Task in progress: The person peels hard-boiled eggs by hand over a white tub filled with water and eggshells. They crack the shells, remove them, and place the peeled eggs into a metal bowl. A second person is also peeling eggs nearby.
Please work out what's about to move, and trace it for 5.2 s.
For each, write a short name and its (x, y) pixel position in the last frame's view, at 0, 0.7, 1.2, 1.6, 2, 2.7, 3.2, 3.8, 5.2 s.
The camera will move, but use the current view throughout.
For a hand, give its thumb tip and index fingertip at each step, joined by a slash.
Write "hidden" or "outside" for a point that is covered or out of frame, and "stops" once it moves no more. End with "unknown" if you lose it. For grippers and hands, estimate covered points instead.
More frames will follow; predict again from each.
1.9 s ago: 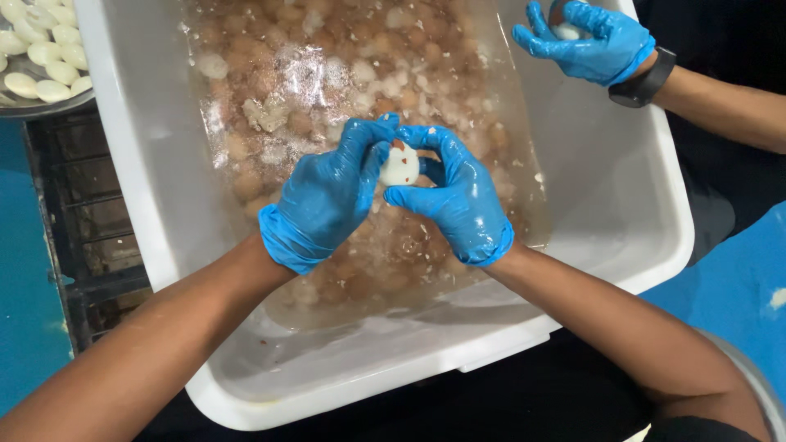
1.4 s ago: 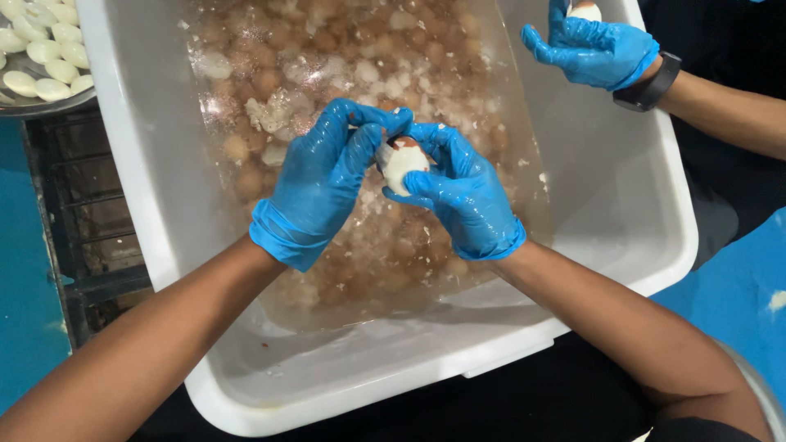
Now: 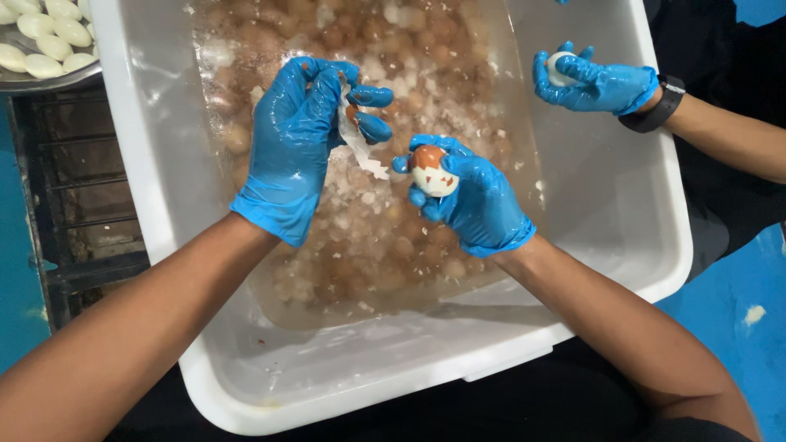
hard-boiled egg: (434, 171) (432, 176) (427, 179) (423, 170) (429, 169) (428, 173) (424, 174) (424, 167) (408, 191)
left hand: (333, 71)/(342, 76) (423, 191)/(427, 154) (422, 196)/(405, 156) (412, 178)/(411, 142) (407, 166)/(409, 133) (406, 169)/(415, 135) (403, 179)/(409, 142) (393, 150)/(404, 119) (395, 142)/(397, 131)
right hand: (450, 154)/(415, 138) (435, 160)/(421, 152) (443, 159)/(417, 162) (419, 190)/(420, 148) (422, 192)/(426, 142) (420, 198)/(423, 148) (417, 200)/(420, 152) (423, 197)/(427, 142) (413, 220)/(412, 127)

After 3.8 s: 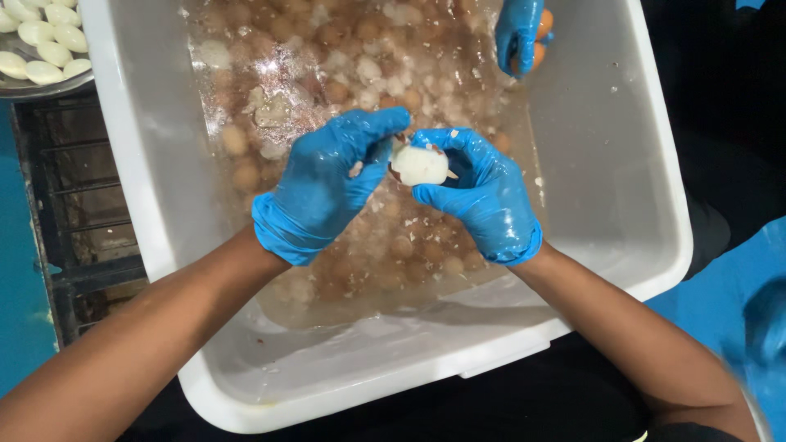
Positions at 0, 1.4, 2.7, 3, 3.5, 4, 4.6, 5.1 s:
hard-boiled egg: (420, 165) (404, 188) (437, 159) (442, 160) (425, 165) (431, 147) (443, 146) (405, 176)
left hand: (389, 148)/(398, 116) (389, 140)/(392, 129) (399, 151)/(402, 139) (384, 139)/(388, 112) (425, 208)/(438, 131) (421, 182)/(406, 157) (396, 173)/(398, 156) (325, 189)/(310, 166)
right hand: (419, 194)/(422, 139) (410, 218)/(408, 124) (461, 154)/(423, 124) (463, 139)/(419, 127) (454, 142)/(412, 138) (463, 141)/(422, 104) (459, 132)/(437, 105) (387, 229)/(373, 207)

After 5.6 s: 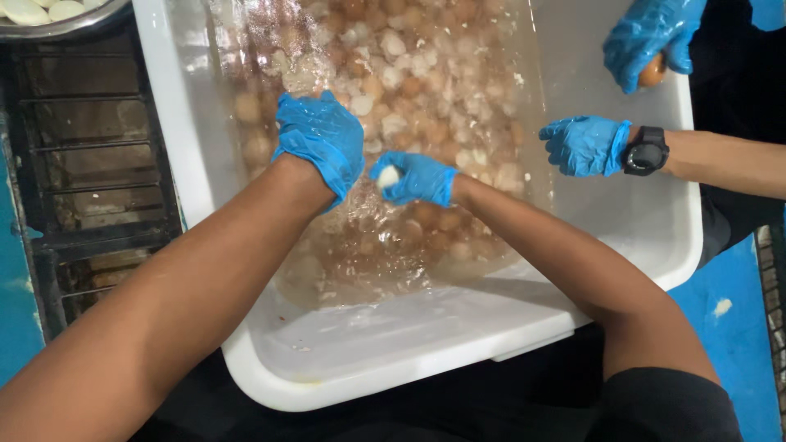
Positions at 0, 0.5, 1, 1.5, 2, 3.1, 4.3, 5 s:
hard-boiled egg: (388, 177) (411, 175) (584, 239) hidden hidden hidden hidden hidden
hard-boiled egg: hidden hidden hidden hidden hidden (431, 186) (416, 146) (419, 145)
left hand: (344, 149)/(335, 135) (327, 171)/(317, 169) (329, 169)/(292, 162) (349, 167)/(319, 162) (339, 178)/(323, 168) (405, 202)/(395, 176) (431, 174)/(438, 118) (420, 174)/(439, 119)
right hand: (377, 193)/(367, 178) (411, 141)/(390, 174) (587, 212)/(566, 227) (572, 134)/(575, 134) (466, 210)/(452, 197) (440, 204)/(437, 170) (434, 166)/(429, 125) (457, 134)/(446, 121)

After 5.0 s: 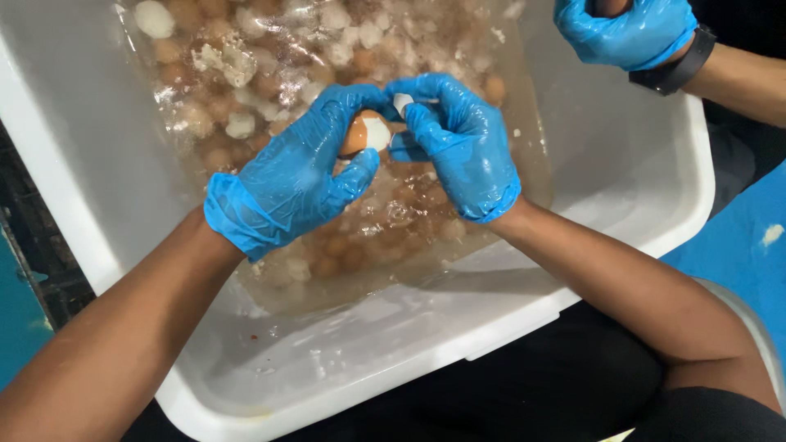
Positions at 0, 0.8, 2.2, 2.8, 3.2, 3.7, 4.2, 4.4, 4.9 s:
hard-boiled egg: (365, 133) (361, 117) (340, 88) (379, 112) (385, 114) (407, 103) (395, 122) stops
left hand: (373, 164)/(381, 99) (375, 155)/(385, 88) (353, 116)/(347, 49) (376, 143)/(363, 61) (352, 116)/(372, 66) (388, 133)/(379, 83) (380, 137)/(376, 101) (366, 126)/(373, 105) (367, 130)/(379, 106)
right hand: (411, 110)/(399, 97) (397, 142)/(389, 127) (387, 172)/(405, 164) (388, 137)/(383, 74) (397, 132)/(387, 69) (411, 115)/(405, 63) (397, 134)/(381, 96) (400, 132)/(385, 94) (394, 133)/(391, 82)

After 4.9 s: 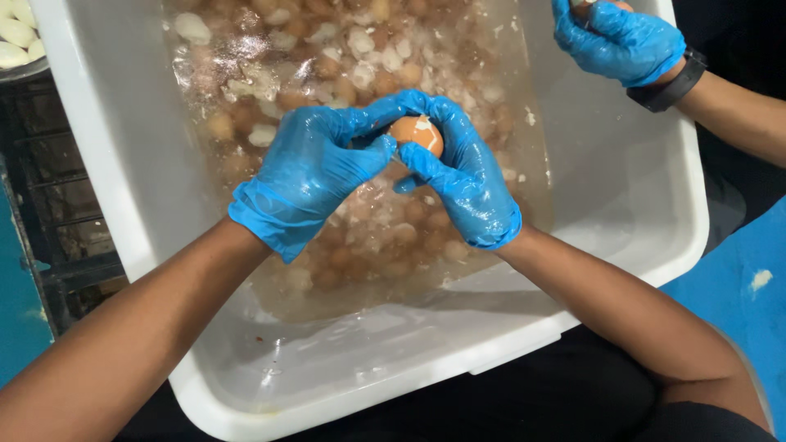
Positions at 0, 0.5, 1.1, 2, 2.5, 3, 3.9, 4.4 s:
hard-boiled egg: (415, 139) (415, 137) (416, 146) (422, 171) (416, 153) (425, 139) (408, 152) (402, 139)
left hand: (387, 147)/(398, 126) (400, 143)/(409, 103) (363, 124)/(378, 104) (413, 176)/(426, 134) (400, 148)/(407, 116) (368, 124)/(364, 111) (414, 167)/(431, 118) (418, 137)/(431, 129)
right hand: (412, 152)/(412, 105) (421, 145)/(413, 103) (431, 142)/(407, 113) (440, 136)/(409, 137) (400, 185)/(407, 93) (410, 167)/(412, 112) (432, 130)/(414, 116) (425, 149)/(418, 108)

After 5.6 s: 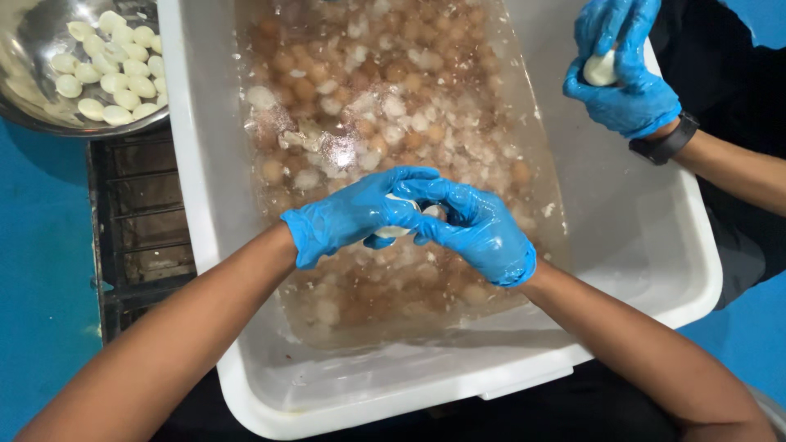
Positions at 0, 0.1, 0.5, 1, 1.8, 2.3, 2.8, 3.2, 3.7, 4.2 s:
hard-boiled egg: (395, 216) (396, 216) (382, 206) (383, 198) (384, 195) (379, 191) (422, 204) (436, 197) (734, 362) hidden
left hand: (428, 221)/(449, 190) (426, 219)/(454, 201) (410, 185)/(426, 181) (385, 156)/(414, 181) (395, 158)/(423, 168) (387, 155)/(402, 132) (426, 216)/(437, 187) (379, 170)/(382, 160) (355, 224)/(348, 196) (346, 214)/(334, 186)
right hand: (421, 226)/(408, 195) (421, 224)/(409, 191) (436, 199)/(420, 178) (402, 221)/(405, 165) (464, 175)/(451, 142) (398, 215)/(390, 181) (398, 222)/(397, 188) (414, 213)/(407, 188) (758, 338)/(723, 343) outside

